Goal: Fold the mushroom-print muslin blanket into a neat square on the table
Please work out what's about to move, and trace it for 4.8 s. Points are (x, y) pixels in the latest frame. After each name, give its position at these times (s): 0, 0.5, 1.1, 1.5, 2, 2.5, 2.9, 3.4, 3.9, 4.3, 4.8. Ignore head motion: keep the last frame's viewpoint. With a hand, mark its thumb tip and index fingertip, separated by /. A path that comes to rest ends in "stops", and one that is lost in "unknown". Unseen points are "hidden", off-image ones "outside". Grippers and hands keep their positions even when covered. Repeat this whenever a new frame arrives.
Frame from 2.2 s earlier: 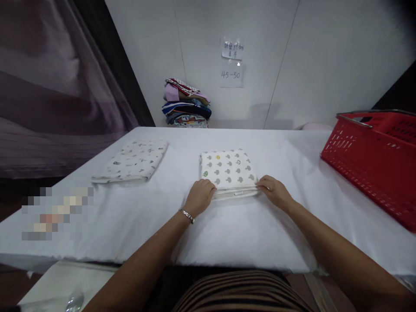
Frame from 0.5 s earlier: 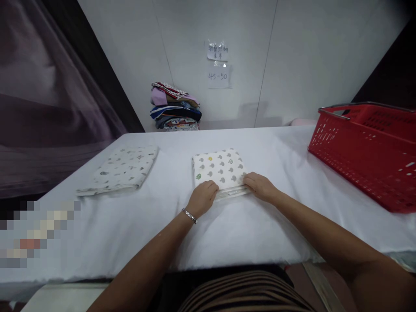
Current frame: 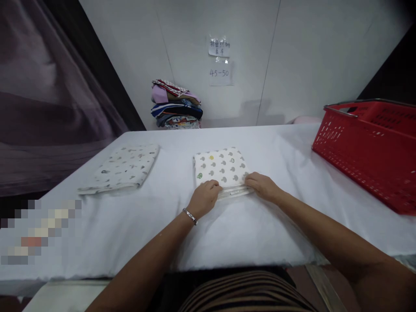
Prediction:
left hand: (215, 191)/(222, 191) (216, 190)/(220, 191) (216, 190)/(221, 191) (217, 190)/(221, 191) (221, 195)/(221, 196) (220, 192)/(218, 195) (219, 195)/(220, 198) (219, 199)/(219, 199) (203, 201)/(204, 197) (206, 202)/(204, 199) (200, 206)/(203, 205)
right hand: (256, 185)/(245, 187) (247, 187)/(243, 187) (255, 185)/(246, 187) (253, 186)/(245, 188) (250, 189)/(245, 189) (256, 184)/(245, 184) (251, 188)/(244, 184) (253, 188)/(245, 188) (252, 190)/(245, 188) (253, 189)/(245, 185) (257, 189)/(249, 186)

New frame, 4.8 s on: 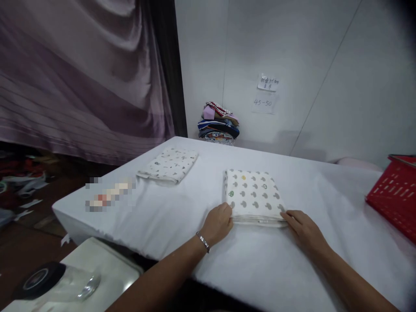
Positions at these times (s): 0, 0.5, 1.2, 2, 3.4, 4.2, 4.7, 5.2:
left hand: (227, 219)/(230, 219) (239, 207)/(238, 208) (225, 187)/(227, 184) (225, 173)/(228, 171) (262, 216)/(264, 199) (262, 217)/(268, 205) (261, 200)/(263, 191) (249, 182)/(243, 175)
right hand: (290, 223)/(280, 216) (293, 227)/(282, 217) (251, 206)/(250, 193) (250, 208)/(248, 192) (270, 178)/(262, 170) (266, 174)/(261, 173) (261, 176)/(261, 167) (255, 185)/(259, 177)

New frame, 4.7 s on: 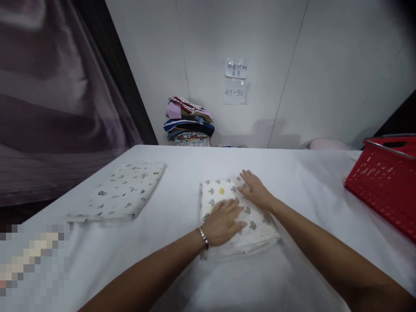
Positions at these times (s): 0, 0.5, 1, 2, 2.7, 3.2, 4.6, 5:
left hand: (244, 224)/(245, 207) (229, 196)/(221, 186) (238, 180)/(226, 181) (246, 174)/(235, 178) (234, 209)/(228, 192) (221, 251)/(221, 244) (220, 244)/(218, 249) (221, 252)/(219, 254)
right hand: (242, 186)/(241, 173) (237, 197)/(241, 184) (228, 218)/(229, 198) (229, 216)/(229, 198) (239, 218)/(238, 202) (270, 240)/(261, 235) (249, 241)/(243, 240) (250, 243)/(245, 242)

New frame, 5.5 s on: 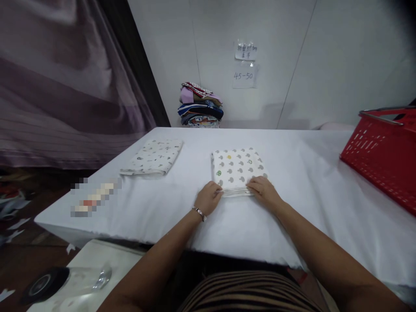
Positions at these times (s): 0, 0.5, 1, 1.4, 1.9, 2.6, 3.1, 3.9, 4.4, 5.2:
left hand: (220, 193)/(222, 192) (229, 194)/(231, 187) (232, 191)/(236, 190) (232, 191)/(236, 190) (233, 193)/(236, 192) (224, 195)/(226, 195) (220, 197)/(216, 195) (216, 198)/(217, 196) (219, 187)/(222, 190) (228, 169)/(223, 163)
right hand: (249, 187)/(244, 187) (249, 188)/(244, 188) (279, 177)/(278, 183) (268, 179)/(274, 187) (270, 182)/(274, 189) (254, 192)/(252, 176) (240, 198)/(233, 187) (244, 198)/(234, 189) (244, 201)/(233, 190) (246, 167)/(249, 160)

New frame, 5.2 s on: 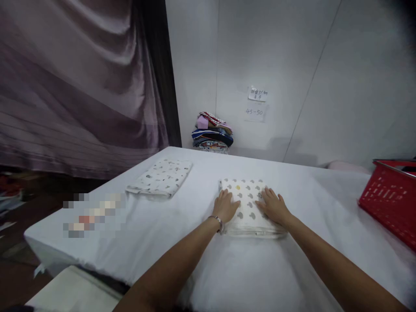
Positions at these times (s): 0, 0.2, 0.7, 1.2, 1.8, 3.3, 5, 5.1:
white mushroom-print muslin blanket: (250, 206) (249, 207) (249, 208) (249, 207) (253, 203) (256, 201) (254, 203) (252, 205)
left hand: (239, 201)/(232, 193) (236, 189)/(229, 182) (232, 184)/(226, 179) (228, 182)/(223, 179) (225, 203)/(223, 191) (224, 205)/(232, 204) (232, 190)/(226, 187) (230, 187)/(227, 184)
right hand: (257, 201)/(259, 192) (250, 190)/(254, 182) (251, 189)/(252, 184) (269, 212)/(275, 197) (265, 200)/(261, 191) (260, 230)/(249, 218) unknown

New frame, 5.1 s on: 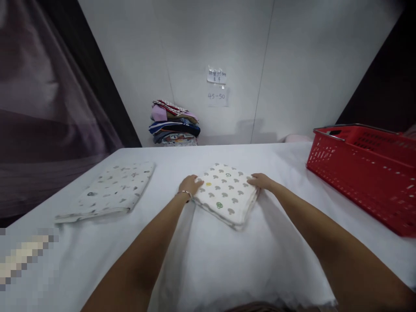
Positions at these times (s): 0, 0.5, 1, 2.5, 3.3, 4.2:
left hand: (202, 181)/(197, 179) (219, 201)/(219, 201) (229, 212)/(229, 216) (231, 215)/(229, 219) stops
right hand: (247, 182)/(249, 178) (255, 192)/(252, 192) (245, 206)/(240, 205) (245, 207)/(240, 208) (242, 209)/(239, 210) (243, 211)/(239, 210)

